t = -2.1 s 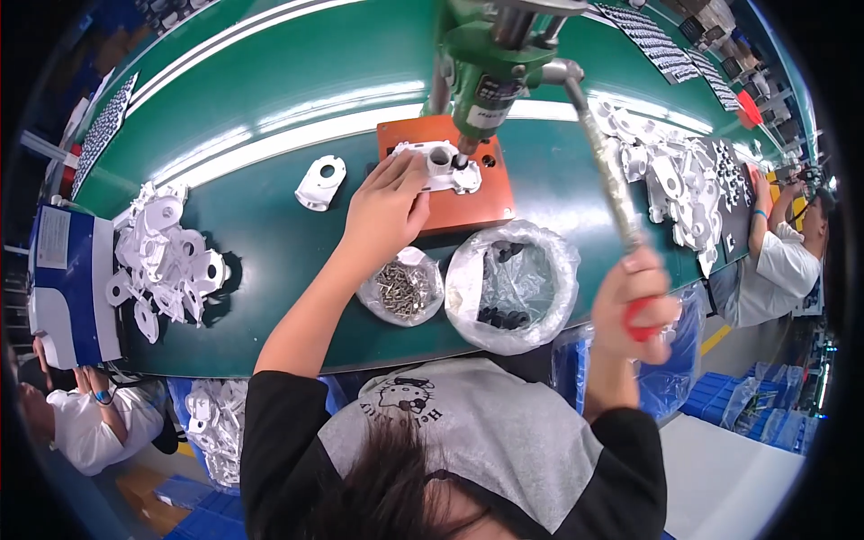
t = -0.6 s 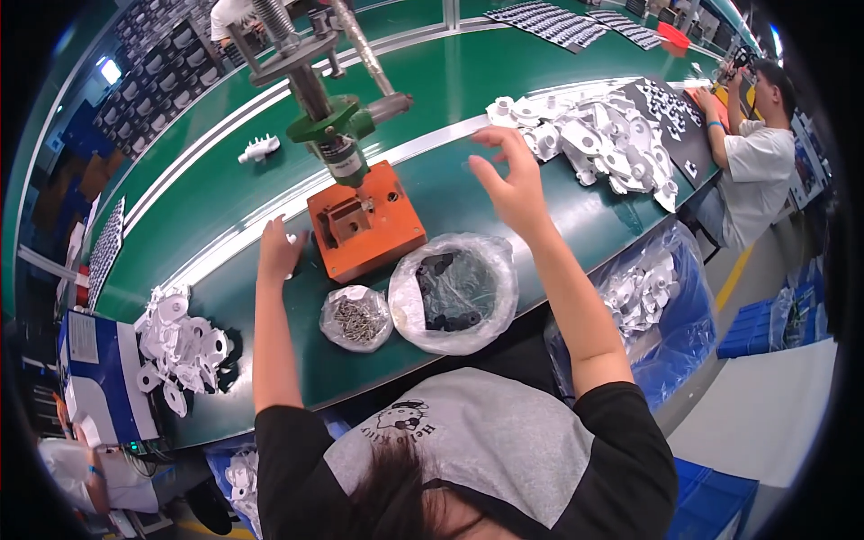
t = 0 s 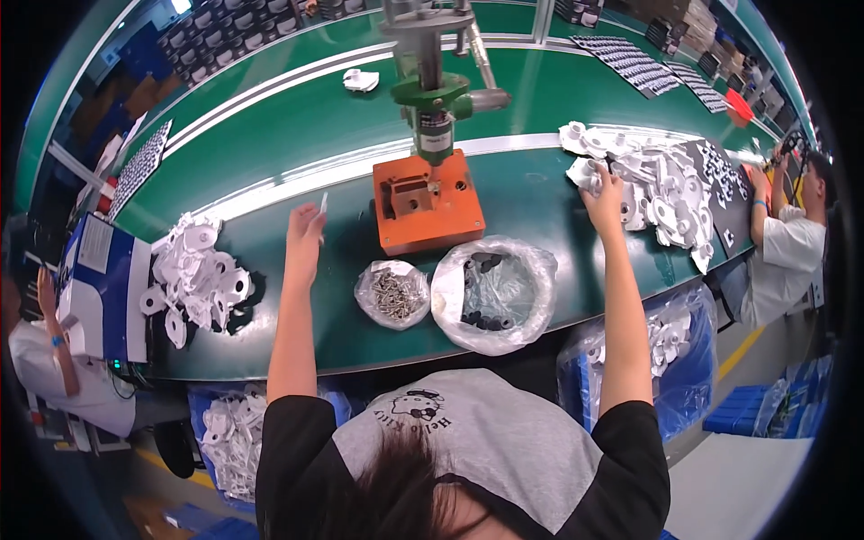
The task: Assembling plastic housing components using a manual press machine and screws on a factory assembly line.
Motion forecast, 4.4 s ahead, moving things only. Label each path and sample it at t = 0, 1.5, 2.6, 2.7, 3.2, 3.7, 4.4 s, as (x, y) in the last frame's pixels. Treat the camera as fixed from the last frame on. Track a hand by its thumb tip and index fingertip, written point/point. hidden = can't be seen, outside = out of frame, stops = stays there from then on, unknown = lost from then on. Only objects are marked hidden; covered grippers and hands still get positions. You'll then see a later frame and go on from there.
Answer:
white plastic cover plate with hole: (323, 211) (341, 225) stops
white plastic housing with tube socket: (586, 174) (456, 280) (492, 262) (472, 258) (412, 189) (425, 194) (427, 195)
white plastic cover plate with pegs: hidden (429, 294) (490, 279) hidden hidden hidden hidden
left hand: (321, 218)/(314, 208) (409, 279)/(424, 266) (472, 298)/(469, 270) (445, 269)/(440, 252) (389, 172)/(385, 175) (407, 189)/(402, 170) (407, 205)/(404, 180)
right hand: (582, 186)/(596, 162) (453, 320)/(446, 269) (509, 272)/(482, 255) (493, 295)/(475, 272) (492, 301)/(490, 290) (488, 280)/(489, 265) (446, 180)/(446, 177)

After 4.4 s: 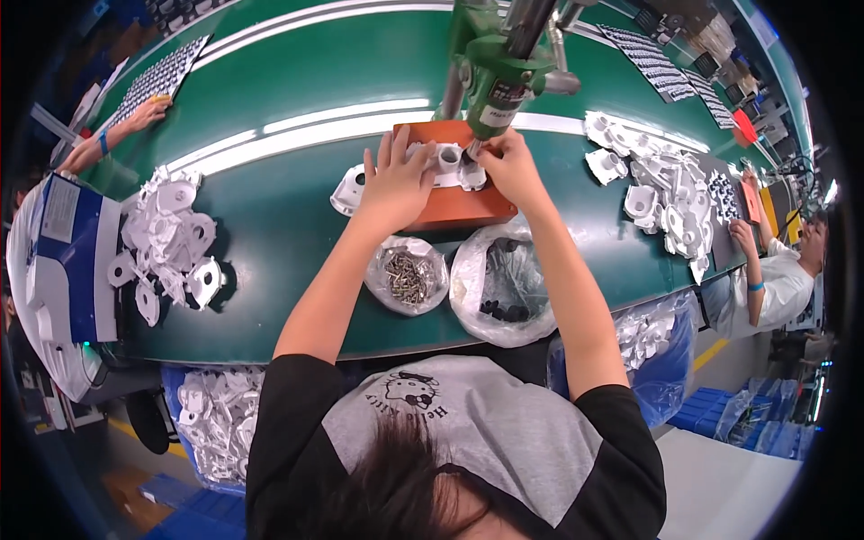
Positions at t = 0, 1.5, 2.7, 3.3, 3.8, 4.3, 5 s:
metal press lever with red knob: (559, 47) (559, 47) (559, 47) (610, 87) (656, 134) (742, 124) (559, 26)
white plastic housing with tube socket: (451, 165) (460, 162) (474, 157) (438, 149) (461, 154) (505, 170) (385, 149)
small black plastic insert: (474, 150) (465, 160) (460, 162) (465, 162) (465, 162) (465, 162) (421, 138)
left hand: (427, 173)/(426, 144) (425, 169)/(424, 142) (418, 172)/(419, 145) (438, 176)/(436, 145) (427, 177)/(426, 145) (418, 170)/(392, 144) (352, 114)/(347, 117)
right hand: (475, 152)/(473, 148) (465, 215)/(468, 208) (471, 183)/(464, 161) outside (775, 222)/(766, 190) (688, 76)/(683, 23) (572, 177)/(585, 165)

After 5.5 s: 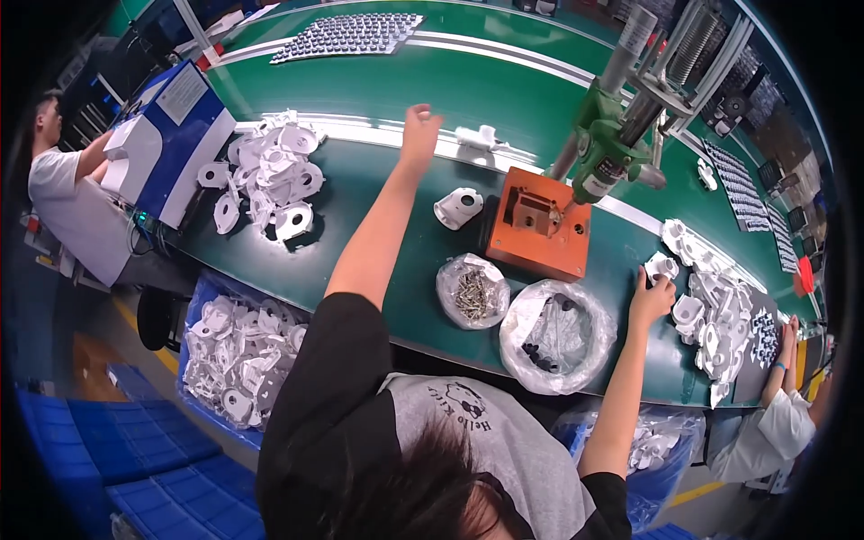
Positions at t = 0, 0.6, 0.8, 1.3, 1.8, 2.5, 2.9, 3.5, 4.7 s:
white plastic housing with tube socket: (660, 267) (652, 273) (631, 267) (555, 287) (538, 286) (576, 282) (526, 209) (521, 205) (552, 220)
white plastic cover plate with pegs: hidden (294, 185) (382, 225) (531, 287) (515, 290) hidden hidden hidden hidden
left hand: (436, 117)/(427, 108) (296, 219)/(291, 207) (361, 211)/(364, 192) (514, 245)/(556, 265) (508, 245)/(552, 267) (525, 271)/(533, 270) (514, 182)/(510, 188) (511, 183)/(509, 172) (536, 270)/(535, 206)
right hand: (641, 267)/(658, 274) (639, 282)/(656, 284) (626, 296)/(640, 279) (538, 333)/(552, 295) (524, 332)/(543, 293) (543, 328)/(570, 290) (532, 329)/(545, 312) (523, 308)/(530, 286) (582, 216)/(583, 209)

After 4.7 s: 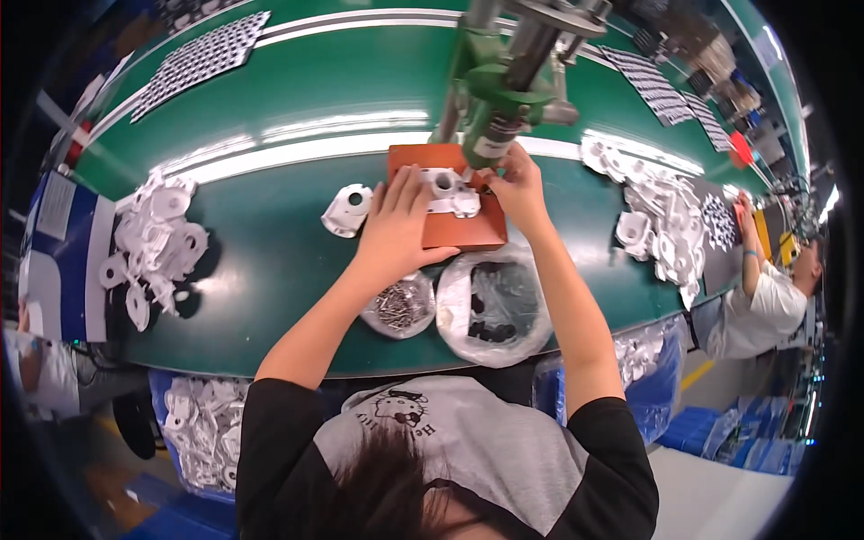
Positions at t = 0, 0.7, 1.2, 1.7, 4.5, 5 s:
metal press lever with red knob: (559, 74) hidden hidden hidden (589, 218) (637, 251)
small black plastic insert: (486, 175) (454, 187) stops
left hand: (448, 248)/(423, 182) (448, 247)/(420, 183) (431, 222)/(420, 186) (430, 222)/(420, 188) (438, 246)/(415, 187) (428, 203)/(419, 163)
right hand: (480, 172)/(479, 164) (463, 202)/(460, 188) (400, 318)/(402, 309) (391, 316)/(396, 306) (621, 385)/(611, 366) (664, 358)/(646, 323)

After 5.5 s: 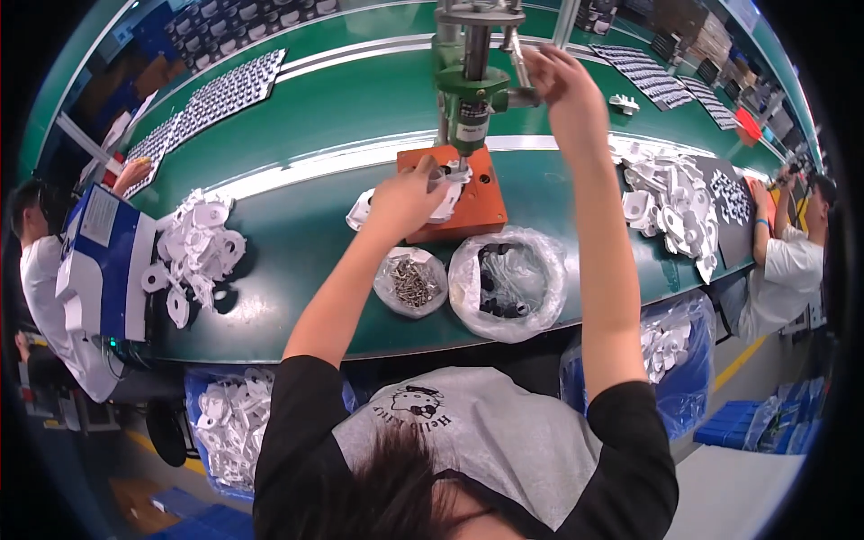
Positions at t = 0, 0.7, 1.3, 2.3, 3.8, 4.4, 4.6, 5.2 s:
metal press lever with red knob: (520, 61) (533, 75) hidden hidden hidden hidden hidden hidden
white plastic housing with tube socket: (447, 186) (526, 214) (523, 227) (505, 323) (497, 338) (454, 291) (473, 289) (518, 318)
white plastic cover plate with pegs: hidden (494, 242) (488, 245) (524, 329) (519, 345) (536, 320) (518, 314) hidden
small black plastic insert: hidden hidden hidden (508, 292) hidden (490, 280) (498, 283) (521, 290)
left hand: (444, 187)/(428, 167) (478, 209)/(529, 248) (471, 233)/(514, 264) (501, 290)/(507, 286) (477, 366)/(509, 309) (443, 307)/(453, 260) (472, 309)/(472, 258) (493, 294)/(501, 281)
right hand: (557, 60)/(536, 44) (569, 316)/(562, 308) (548, 320)/(539, 314) (509, 345)/(502, 291) (500, 358)/(495, 317) (545, 316)/(521, 287) (520, 311)/(507, 278) (529, 327)/(504, 281)

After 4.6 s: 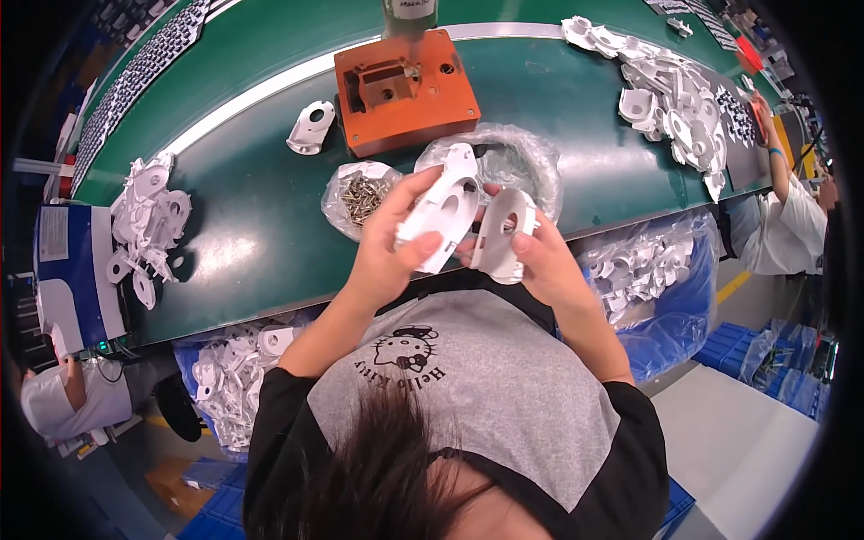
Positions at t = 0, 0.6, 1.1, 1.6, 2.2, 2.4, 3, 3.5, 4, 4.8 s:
white plastic housing with tube socket: (441, 209) (505, 239) (499, 254) (513, 228) (516, 168) (491, 142) (396, 75) (396, 81) stops
small black plastic insert: (475, 196) (506, 203) (497, 221) hidden hidden hidden hidden hidden hidden hidden
small black plastic insert: hidden hidden hidden hidden hidden hidden (461, 208) (478, 193) (441, 69) (435, 63)
left hand: (441, 238)/(437, 168) (469, 212)/(478, 194) (488, 236)/(481, 224) (404, 180)/(404, 187) (461, 190)/(454, 157) (480, 183)/(477, 153) (385, 98)/(378, 91) (405, 123)/(386, 100) (417, 134)/(394, 100) (416, 133)/(393, 99)
right hand: (507, 233)/(486, 188) (519, 253)/(483, 192) (507, 272)/(488, 197) (538, 236)/(497, 185) (515, 181)/(541, 132) (511, 159)/(517, 119) (466, 219)/(464, 207) (490, 205)/(476, 187) (460, 75)/(455, 65) (447, 69)/(443, 60)

